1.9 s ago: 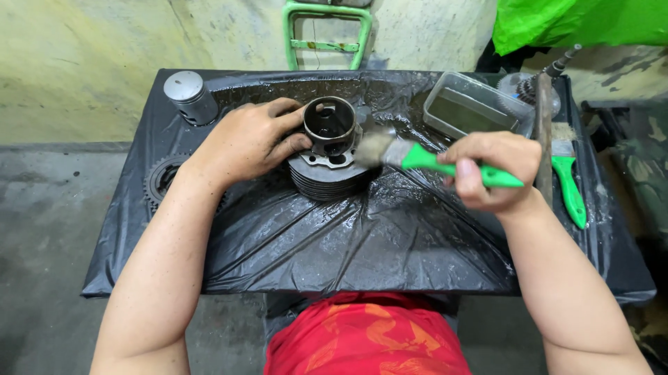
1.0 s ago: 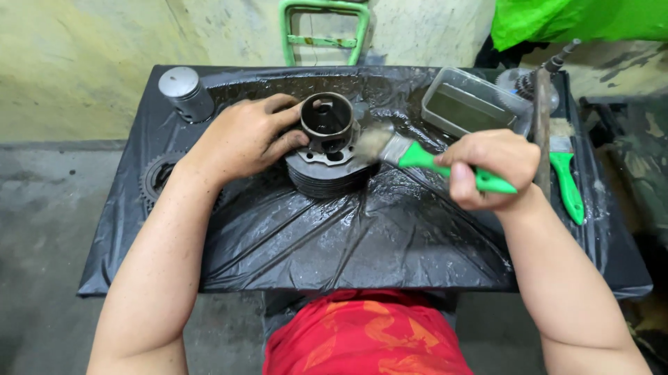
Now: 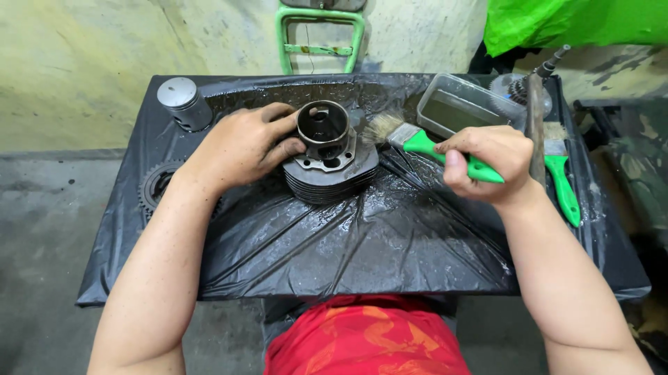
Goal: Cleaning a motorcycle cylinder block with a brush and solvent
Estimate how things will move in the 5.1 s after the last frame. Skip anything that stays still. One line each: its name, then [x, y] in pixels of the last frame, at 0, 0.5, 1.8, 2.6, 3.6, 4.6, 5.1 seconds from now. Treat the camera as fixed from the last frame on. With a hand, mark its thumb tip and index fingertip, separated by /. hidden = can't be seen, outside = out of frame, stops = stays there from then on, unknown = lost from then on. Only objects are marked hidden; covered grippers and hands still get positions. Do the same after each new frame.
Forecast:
green-handled paintbrush: [430, 148] [426, 158] [419, 179] [421, 170] [416, 174] [396, 188] [406, 196]
right hand: [447, 152]/[442, 157] [443, 164]/[438, 168] [433, 188]/[430, 194] [445, 185]/[439, 182] [436, 181]/[430, 184] [411, 201]/[411, 197] [422, 201]/[418, 203]

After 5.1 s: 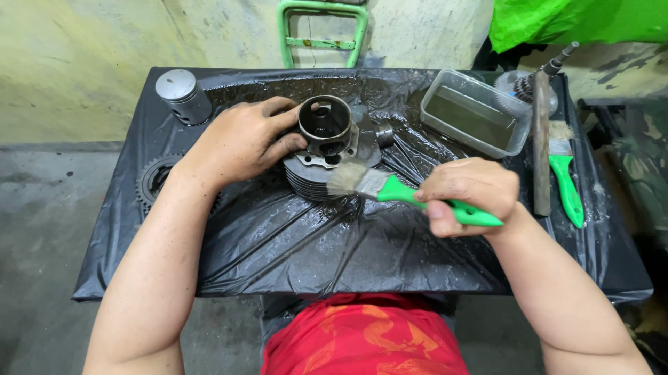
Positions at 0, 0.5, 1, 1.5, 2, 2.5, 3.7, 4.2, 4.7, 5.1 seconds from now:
green-handled paintbrush: [409, 195] [424, 172] [420, 179] [420, 185] [421, 180] [420, 185] [421, 185] [425, 175] [423, 180] [426, 184]
right hand: [425, 201]/[421, 202] [442, 173]/[443, 182] [439, 188]/[436, 189] [435, 189]/[434, 195] [440, 185]/[435, 191] [436, 189]/[431, 197] [436, 185]/[433, 196] [445, 171]/[435, 177] [441, 181]/[430, 185] [440, 189]/[435, 196]

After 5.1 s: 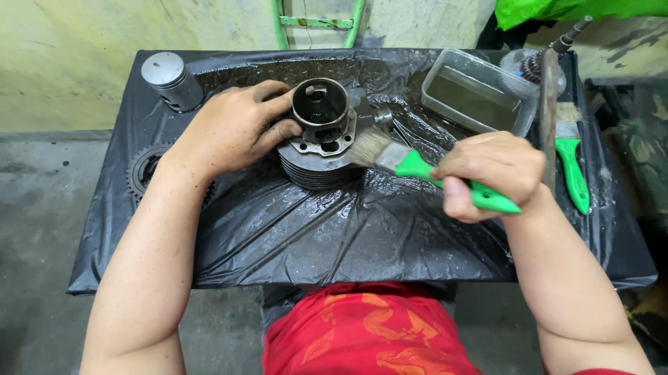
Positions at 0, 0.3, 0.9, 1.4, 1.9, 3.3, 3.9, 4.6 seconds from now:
right hand: [442, 177]/[437, 185] [433, 178]/[427, 178] [463, 167]/[442, 176] [444, 179]/[434, 175] [435, 184]/[428, 184] [441, 187]/[433, 187] [434, 186]/[425, 180] [441, 171]/[428, 171]

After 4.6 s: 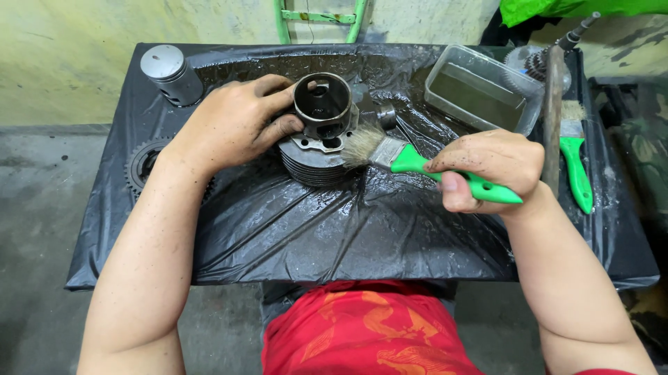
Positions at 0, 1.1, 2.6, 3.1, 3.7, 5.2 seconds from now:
green-handled paintbrush: [425, 167] [434, 174] [432, 172] [433, 173] [429, 175] [437, 178]
right hand: [444, 169]/[431, 168] [457, 177]/[435, 171] [453, 177]/[435, 174] [452, 178]/[438, 173] [443, 185]/[433, 175] [452, 172]/[443, 177]

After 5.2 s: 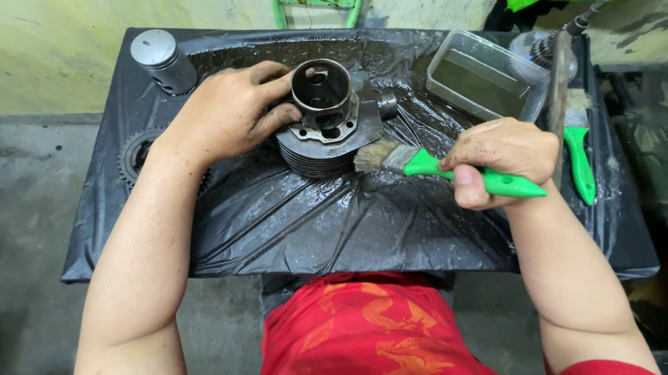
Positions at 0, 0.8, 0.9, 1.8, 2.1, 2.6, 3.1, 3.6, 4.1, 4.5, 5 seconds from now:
green-handled paintbrush: [440, 169] [453, 127] [442, 114] [458, 91] [459, 103] [441, 134] [449, 137] [427, 118] [421, 131] [426, 140] [434, 145]
right hand: [456, 162]/[446, 168] [476, 119]/[491, 116] [455, 119]/[477, 107] [461, 109]/[478, 85] [466, 117]/[471, 98] [446, 147]/[454, 130] [458, 152]/[459, 138] [427, 153]/[434, 126] [416, 166]/[434, 133] [420, 161]/[432, 140] [431, 171]/[442, 145]

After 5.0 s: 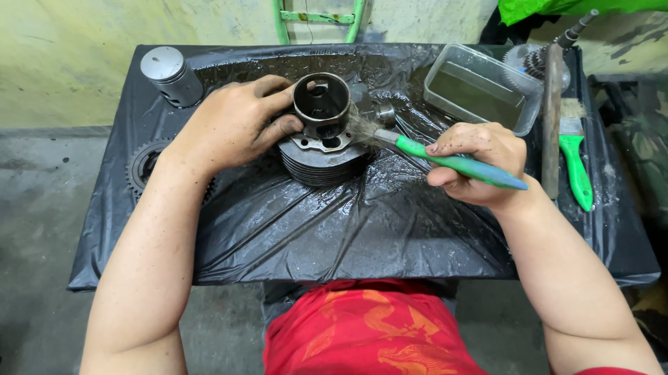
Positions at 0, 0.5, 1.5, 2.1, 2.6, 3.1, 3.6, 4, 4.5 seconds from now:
green-handled paintbrush: [430, 154] [422, 152] [441, 165] [429, 166] [441, 172] [439, 169] [443, 171] [437, 163] [443, 172]
right hand: [427, 178]/[438, 154] [426, 174]/[434, 157] [441, 166]/[447, 162] [430, 171]/[441, 164] [442, 166]/[447, 171] [437, 160]/[445, 170] [443, 160]/[449, 170] [440, 162]/[444, 167] [442, 162]/[448, 178]

